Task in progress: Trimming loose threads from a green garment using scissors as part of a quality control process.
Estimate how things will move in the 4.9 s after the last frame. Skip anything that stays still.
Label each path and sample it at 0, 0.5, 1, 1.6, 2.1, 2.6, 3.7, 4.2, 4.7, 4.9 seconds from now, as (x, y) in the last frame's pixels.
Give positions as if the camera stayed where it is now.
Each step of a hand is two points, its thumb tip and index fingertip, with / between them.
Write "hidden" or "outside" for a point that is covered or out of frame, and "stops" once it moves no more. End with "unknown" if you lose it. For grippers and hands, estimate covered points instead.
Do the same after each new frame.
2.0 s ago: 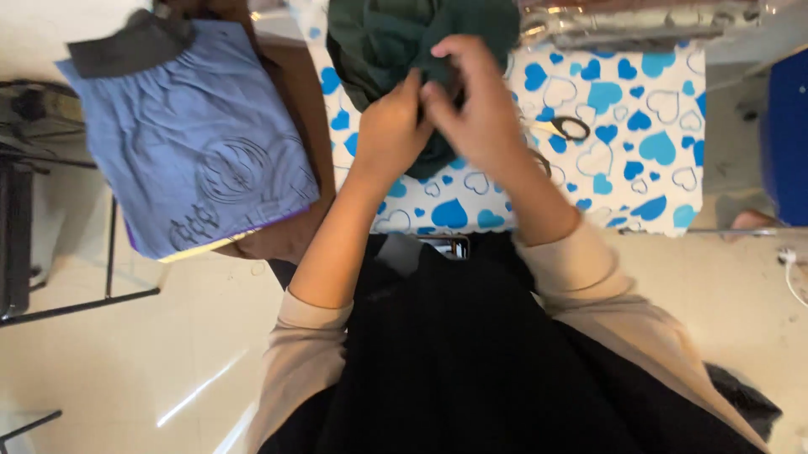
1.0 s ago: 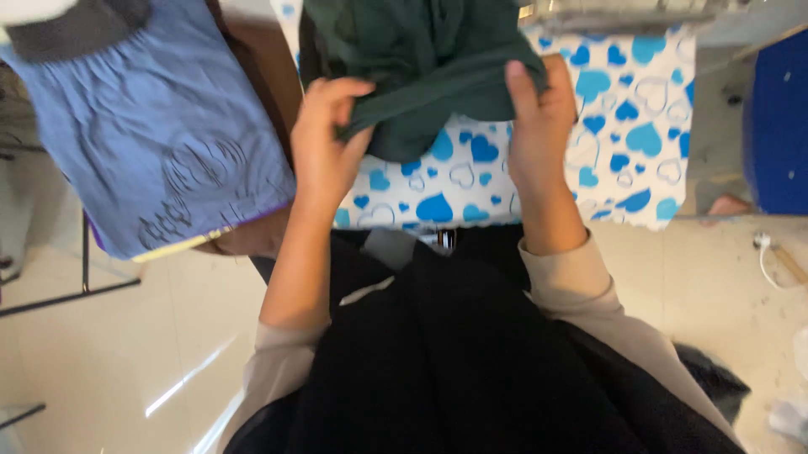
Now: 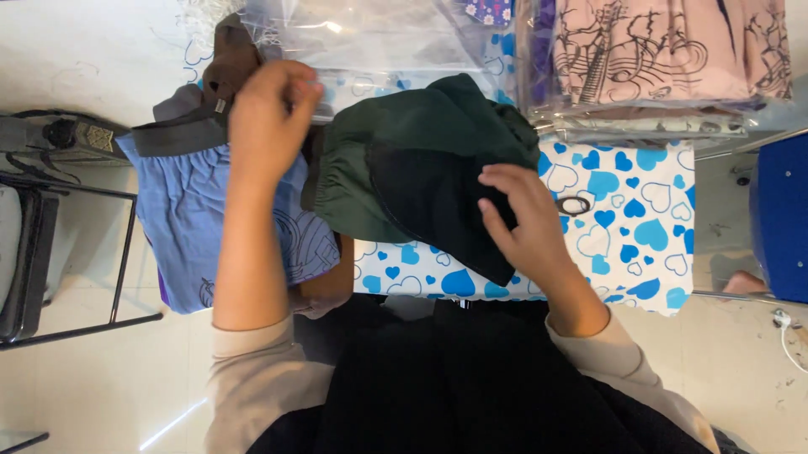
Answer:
left hand: (314, 90)/(312, 80) (364, 124)/(377, 117) (367, 137)/(372, 133) (368, 136)/(376, 135) (364, 134)/(376, 135) (395, 156)/(403, 147) (390, 151)/(399, 148) (394, 165)/(394, 158) (382, 162)/(386, 151) (379, 161)/(381, 150)
right hand: (484, 201)/(480, 178) (431, 132)/(426, 131) (417, 172)/(423, 146) (426, 148)/(427, 152) (449, 122)/(438, 136) (441, 126)/(431, 139) (429, 145)/(414, 156) (428, 142)/(422, 158) (429, 147)/(413, 150) (429, 150)/(412, 157)

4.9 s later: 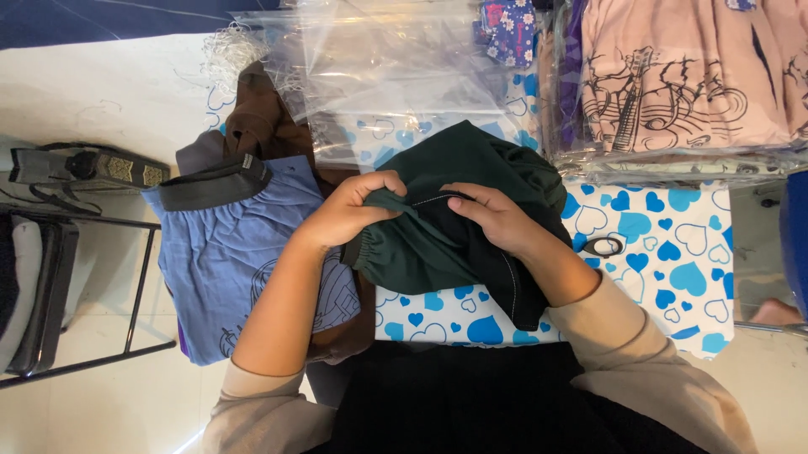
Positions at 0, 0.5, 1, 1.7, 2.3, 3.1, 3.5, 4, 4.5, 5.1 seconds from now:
dark green shorts with black pockets: (457, 217) (455, 216) (456, 202) (445, 201) (442, 198) (448, 185) (455, 192) (447, 200) stops
left hand: (401, 209)/(403, 198) (396, 194)/(388, 187) (339, 144)/(334, 151) (478, 246)/(477, 173) (414, 135)/(417, 131) (392, 109)/(388, 129) (450, 167)/(458, 154) (437, 160)/(445, 178) (443, 154)/(448, 172) (446, 159)/(442, 180)
right hand: (452, 197)/(434, 205) (469, 235)/(431, 206) (532, 151)/(518, 140) (453, 210)/(441, 208) (488, 187)/(478, 159) (538, 134)/(549, 112) (555, 129)/(552, 128) (482, 168)/(481, 166) (611, 157)/(621, 150) (793, 146)/outside

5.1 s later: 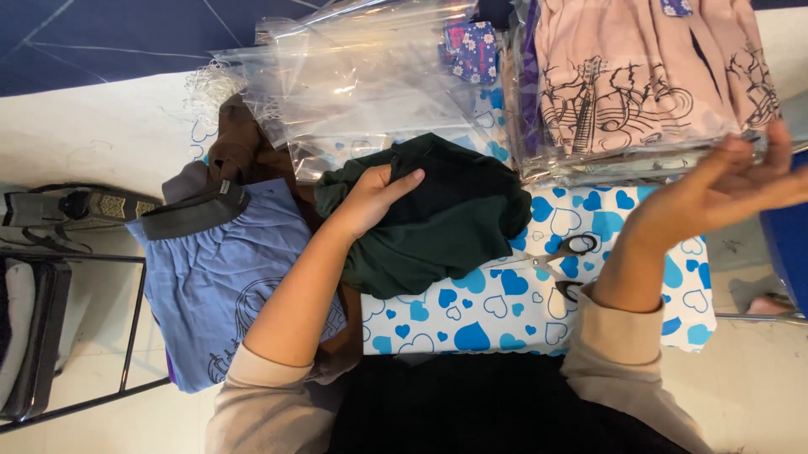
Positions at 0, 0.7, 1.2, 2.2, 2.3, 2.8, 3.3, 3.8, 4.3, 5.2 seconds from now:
dark green shorts with black pockets: (429, 212) (422, 208) (423, 209) (426, 207) (426, 206) (424, 204) (425, 198) (414, 211) stops
left hand: (420, 174)/(418, 194) (397, 165)/(414, 156) (391, 157)/(408, 150) (379, 143)/(389, 137) (382, 141)/(394, 138) (393, 147)/(404, 140) (396, 151)/(399, 133) (393, 150)/(398, 153) (381, 139)/(384, 138) (372, 119)/(369, 112)
right hand: (737, 138)/outside (503, 161)/(496, 169) (499, 177)/(493, 178) (658, 203)/(652, 195) (550, 202)/(532, 196) (509, 154)/(493, 159) (501, 165)/(497, 123) (456, 212)/(438, 205) (440, 210)/(440, 177) (501, 190)/(485, 181)

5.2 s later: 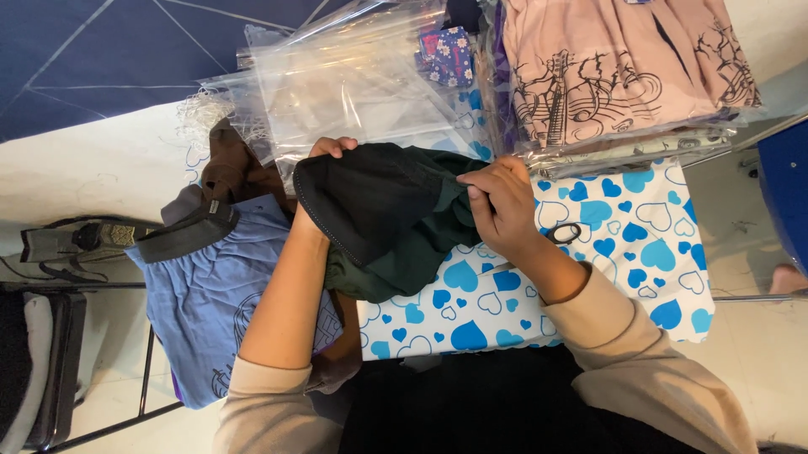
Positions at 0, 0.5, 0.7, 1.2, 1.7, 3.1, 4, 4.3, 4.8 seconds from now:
left hand: (348, 130)/(345, 123) (341, 128)/(335, 119) (337, 141)/(329, 131) (331, 141)/(320, 129) (323, 139)/(310, 126) (388, 169)/(398, 167) (390, 166)/(400, 167) (384, 163)/(394, 165) (364, 152)/(372, 154)
right hand: (476, 187)/(460, 180) (473, 179)/(458, 171) (461, 176)/(448, 164) (444, 186)/(435, 165) (470, 161)/(458, 163) (466, 178)/(471, 151) (465, 171)/(458, 165) (454, 180)/(443, 174) (465, 171)/(464, 174)

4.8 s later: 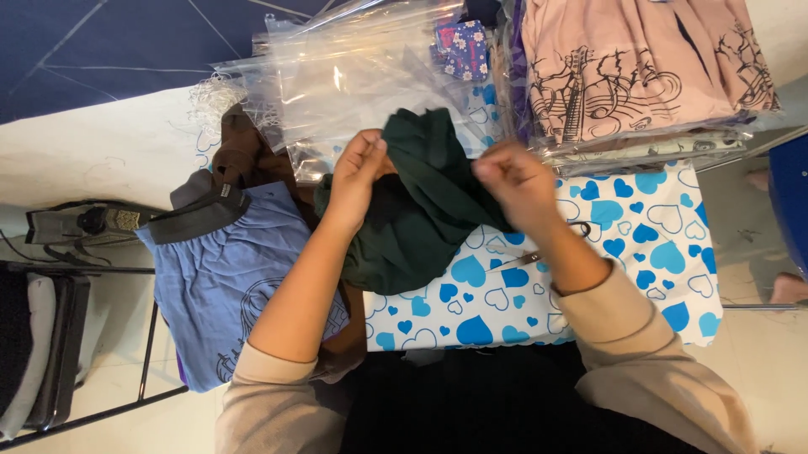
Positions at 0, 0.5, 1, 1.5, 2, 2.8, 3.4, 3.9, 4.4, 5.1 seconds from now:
dark green shorts with black pockets: (414, 208) (412, 215) (418, 210) (413, 216) (404, 200) (405, 200) (401, 199) (401, 198) (403, 200) (397, 204)
left hand: (377, 143)/(385, 145) (397, 159)/(401, 160) (413, 164)/(421, 165) (445, 194)/(434, 196) (332, 125)/(350, 139) (438, 188)/(448, 161) (349, 136)/(376, 150) (349, 138)/(373, 149) (353, 138)/(375, 149) (450, 209)/(436, 200)
right hand: (479, 166)/(478, 169) (456, 195)/(454, 159) (494, 160)/(487, 176) (450, 210)/(451, 186) (445, 200)/(450, 192) (468, 187)/(454, 193) (459, 197)/(460, 184) (473, 182)/(471, 181) (485, 175)/(479, 176) (462, 191)/(459, 189)

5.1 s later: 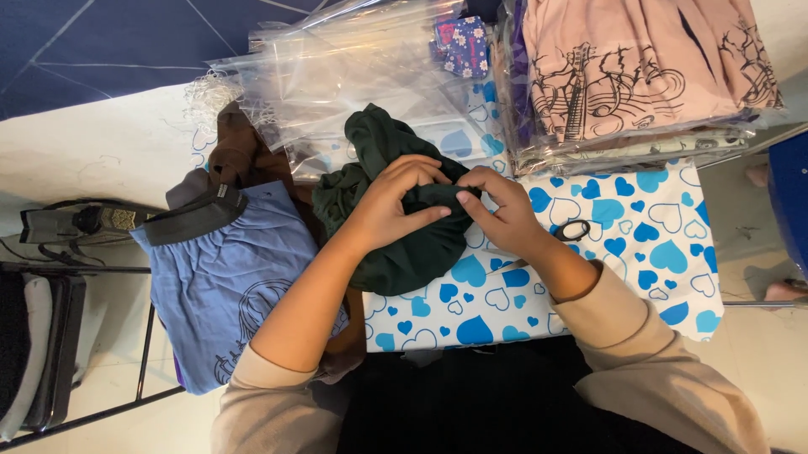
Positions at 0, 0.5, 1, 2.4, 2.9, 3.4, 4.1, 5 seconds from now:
left hand: (450, 210)/(436, 201) (442, 209)/(427, 207) (431, 199)/(416, 210) (435, 192)/(422, 196) (440, 194)/(443, 188) (436, 189)/(444, 185) (438, 191)/(444, 184) (441, 201)/(442, 195)
right hand: (463, 192)/(459, 189) (475, 183)/(470, 180) (466, 189)/(457, 178) (450, 203)/(447, 185) (456, 195)/(451, 192) stops

